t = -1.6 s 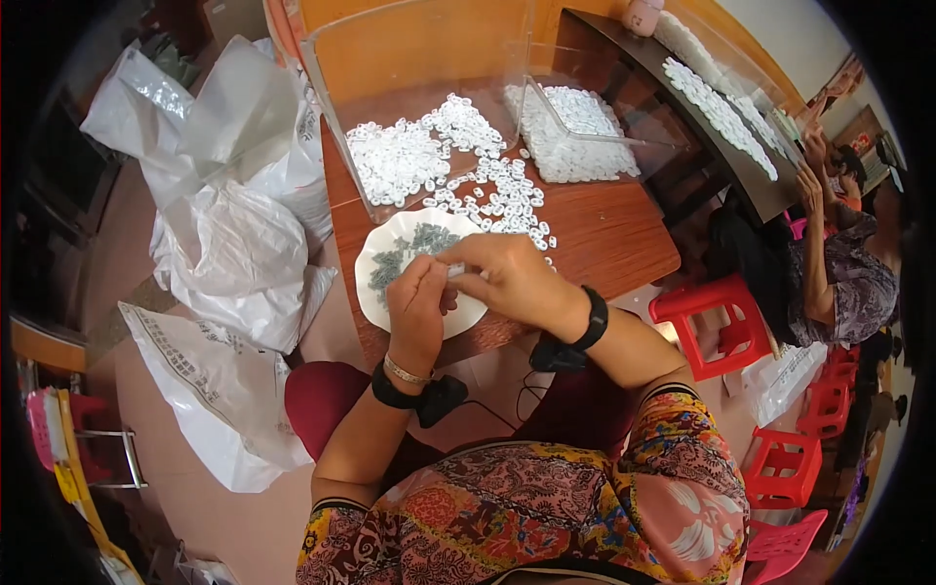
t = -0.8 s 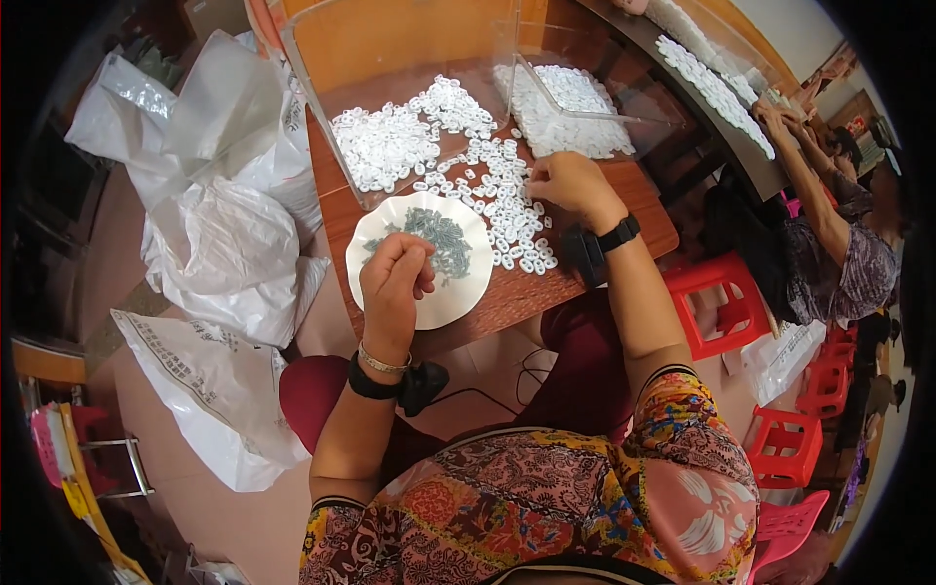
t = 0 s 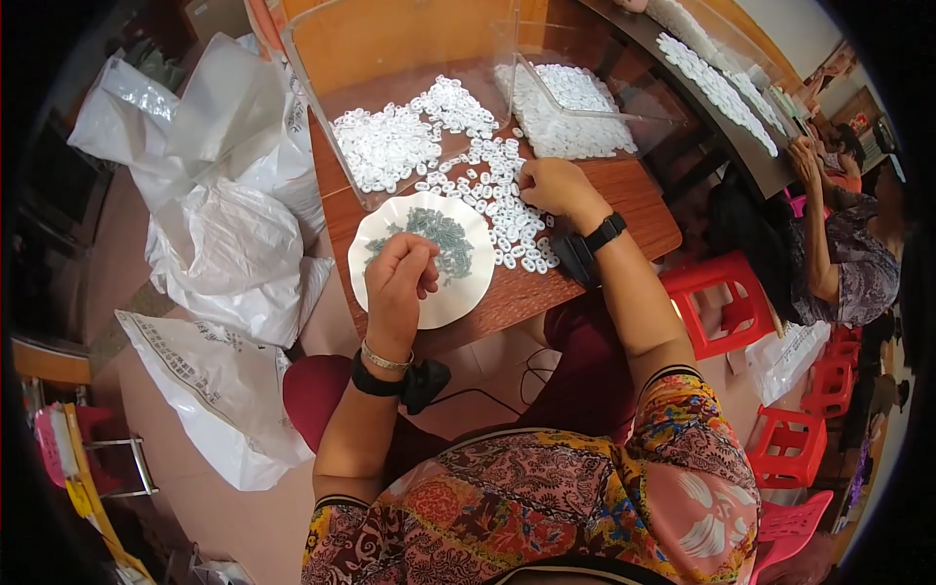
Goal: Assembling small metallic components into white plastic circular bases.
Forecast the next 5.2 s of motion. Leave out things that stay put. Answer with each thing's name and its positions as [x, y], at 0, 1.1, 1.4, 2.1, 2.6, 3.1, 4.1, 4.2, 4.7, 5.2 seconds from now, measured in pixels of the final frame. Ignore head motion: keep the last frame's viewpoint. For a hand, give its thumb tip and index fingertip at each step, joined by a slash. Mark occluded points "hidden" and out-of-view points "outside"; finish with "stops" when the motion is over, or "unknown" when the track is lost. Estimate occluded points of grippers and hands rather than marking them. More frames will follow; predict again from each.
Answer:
white plastic base: hidden [423, 242] [396, 234] [393, 236] [397, 235] [439, 252] [431, 254] [430, 254] [430, 245] [440, 253]
right hand: [529, 194]/[528, 187] [432, 249]/[430, 243] [444, 255]/[442, 243] [437, 240]/[441, 238] [442, 237]/[435, 235] [440, 247]/[436, 243] [443, 224]/[460, 237] [442, 224]/[459, 242] [446, 249]/[446, 249] [451, 246]/[454, 250]

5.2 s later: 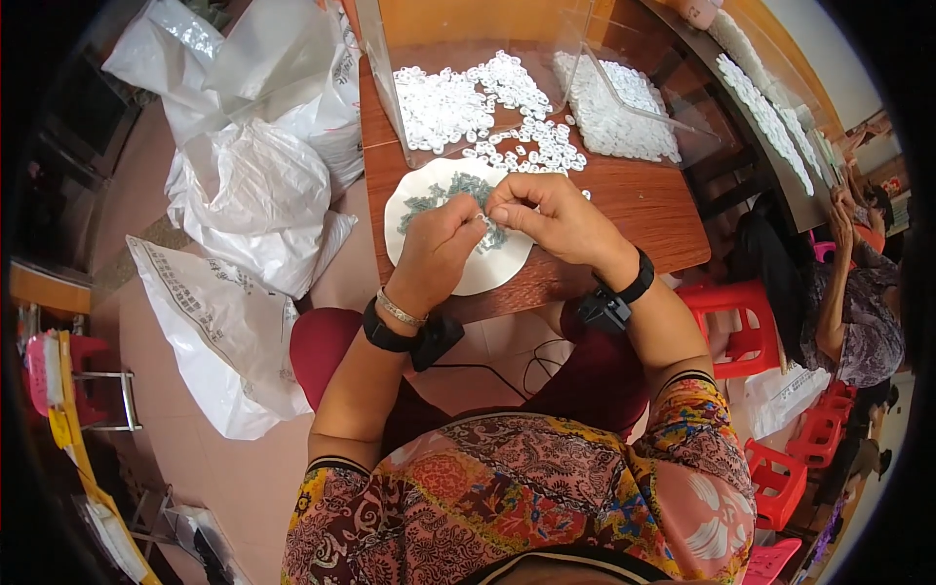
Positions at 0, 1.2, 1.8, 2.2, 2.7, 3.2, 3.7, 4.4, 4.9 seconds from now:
white plastic base: [484, 219] [469, 209] [477, 216] [471, 214] [485, 219] [497, 214] [508, 229] [485, 212] [484, 212]
white plastic cover with holes: hidden hidden hidden hidden [543, 165] [496, 197] [505, 211] [504, 188] [498, 197]
left hand: [479, 221]/[472, 234] [463, 211]/[461, 228] [469, 216]/[471, 231] [465, 215]/[469, 230] [481, 220]/[487, 232] [488, 216]/[499, 220] [499, 230]/[509, 241] [481, 214]/[485, 228] [481, 217]/[482, 229]
right hand: [497, 214]/[499, 219] [573, 164]/[578, 164] [563, 163]/[564, 161] [578, 188]/[581, 182] [549, 168]/[548, 160] [509, 196]/[505, 192] [509, 208]/[502, 203] [512, 192]/[501, 181] [506, 199]/[497, 190]

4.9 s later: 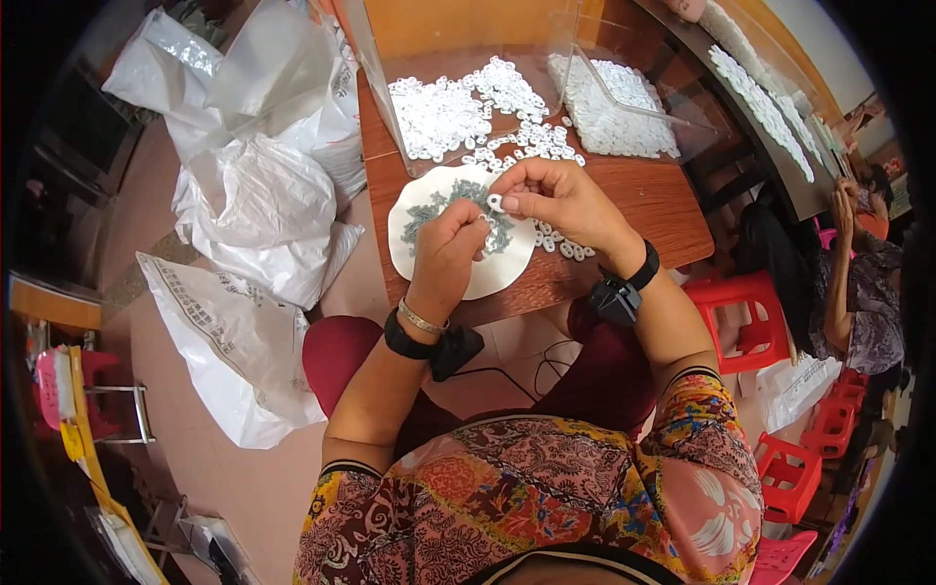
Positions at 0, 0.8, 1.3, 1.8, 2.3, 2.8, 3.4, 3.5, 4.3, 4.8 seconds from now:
white plastic base: [484, 218] [480, 219] [481, 221] [486, 219] [486, 222] [485, 218] [481, 220] [480, 219] [475, 228] [597, 82]
white plastic cover with holes: [496, 202] [500, 194] [491, 223] [498, 200] [495, 206] [488, 214] [483, 217] [481, 218] [476, 226] [597, 82]
left hand: [481, 222]/[483, 235] [475, 223]/[479, 233] [469, 217]/[482, 229] [483, 223]/[485, 238] [484, 226]/[485, 241] [480, 224]/[482, 240] [468, 213]/[484, 232] [469, 213]/[482, 231] [460, 218]/[473, 241] [424, 202]/[441, 214]
right hand: [504, 203]/[495, 195] [508, 200]/[495, 191] [500, 226]/[497, 221] [506, 196]/[498, 189] [502, 202]/[498, 199] [495, 229]/[489, 211] [491, 239]/[480, 208] [486, 236]/[475, 204] [479, 239]/[472, 227] [596, 93]/[599, 67]

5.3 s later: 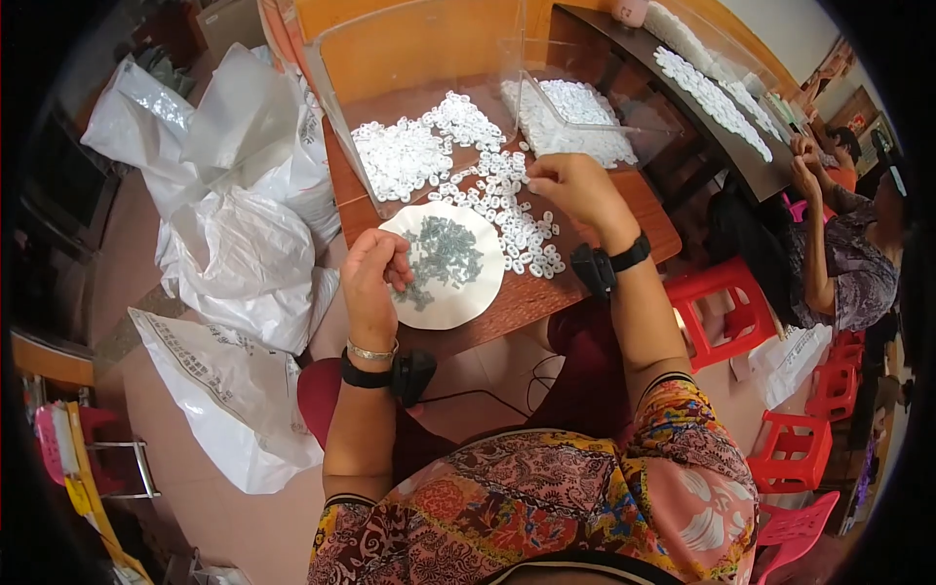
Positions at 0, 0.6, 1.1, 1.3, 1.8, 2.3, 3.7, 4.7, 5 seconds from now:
white plastic base: hidden hidden hidden [437, 252] [427, 248] [381, 236] [442, 260] stops
left hand: [385, 237]/[403, 249] [401, 239]/[416, 251] [423, 239]/[446, 257] [422, 240]/[439, 255] [413, 245]/[423, 258] [377, 242]/[385, 253] [436, 265]/[434, 264] [435, 253]/[443, 260] [434, 254]/[443, 263]
right hand: [536, 181]/[538, 174] [524, 198]/[525, 195] [450, 255]/[443, 252] [449, 255]/[442, 250] [439, 256]/[436, 242] [446, 260]/[443, 256] [435, 237]/[451, 256] [451, 251]/[448, 246] [449, 247]/[456, 248]

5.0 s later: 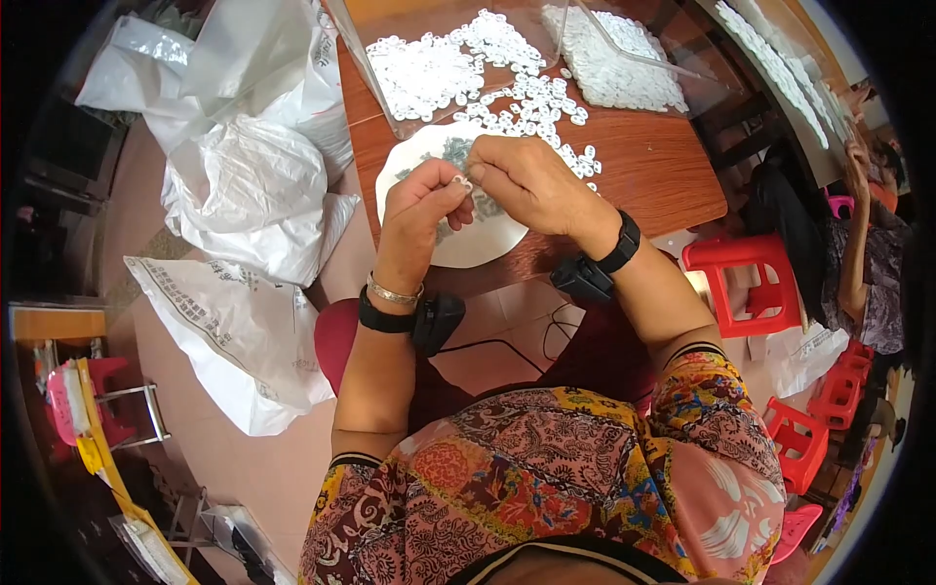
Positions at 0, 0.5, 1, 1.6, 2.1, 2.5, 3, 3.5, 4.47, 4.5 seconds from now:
white plastic base: [462, 183] [478, 196] [445, 173] [467, 181] [471, 181] [466, 185] [469, 183] [475, 190] [461, 188] [467, 190]
left hand: [458, 181]/[469, 192] [472, 201]/[471, 200] [442, 178]/[454, 187] [467, 186]/[469, 199] [470, 188]/[472, 200] [467, 191]/[466, 204] [467, 191]/[468, 201] [474, 195]/[470, 203] [457, 192]/[463, 204] [460, 194]/[467, 205]
right hand: [477, 174]/[484, 176] [475, 179]/[486, 189] [481, 177]/[480, 174] [489, 175]/[489, 175] [489, 174]/[489, 174] [479, 181]/[486, 185] [480, 176]/[484, 185] [487, 185]/[495, 188] [568, 141]/[571, 138] [561, 139]/[563, 137]

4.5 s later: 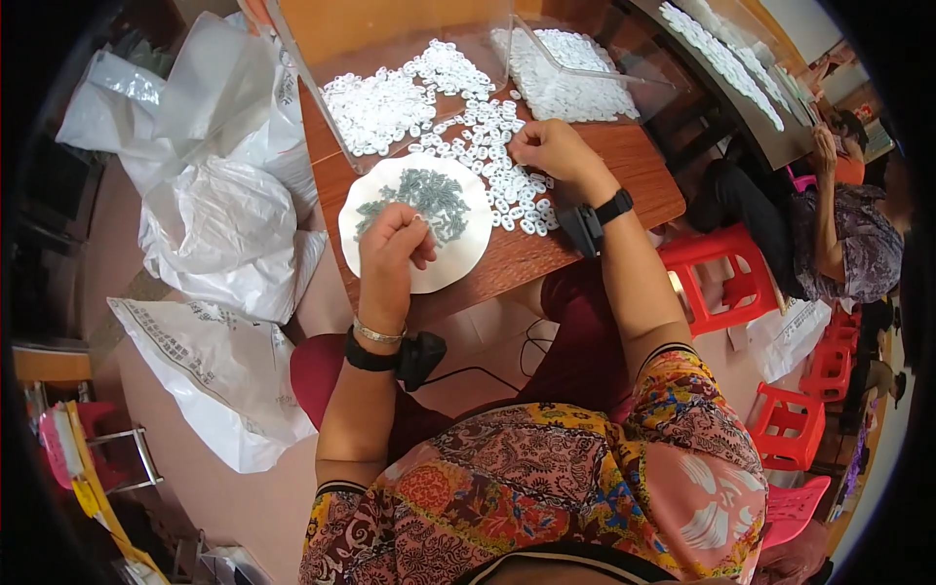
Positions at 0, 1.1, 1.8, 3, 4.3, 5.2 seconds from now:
white plastic cover with holes: hidden [437, 194] [437, 198] [433, 218] [433, 209] hidden
left hand: [415, 222]/[422, 232] [426, 218]/[430, 233] [428, 223]/[433, 237] [423, 218]/[437, 235] [410, 219]/[427, 230] [386, 214]/[406, 221]
right hand: [512, 159]/[514, 156] [449, 190]/[436, 184] [446, 199]/[434, 192] [446, 232]/[429, 212] [443, 209]/[434, 186] [506, 157]/[508, 153]

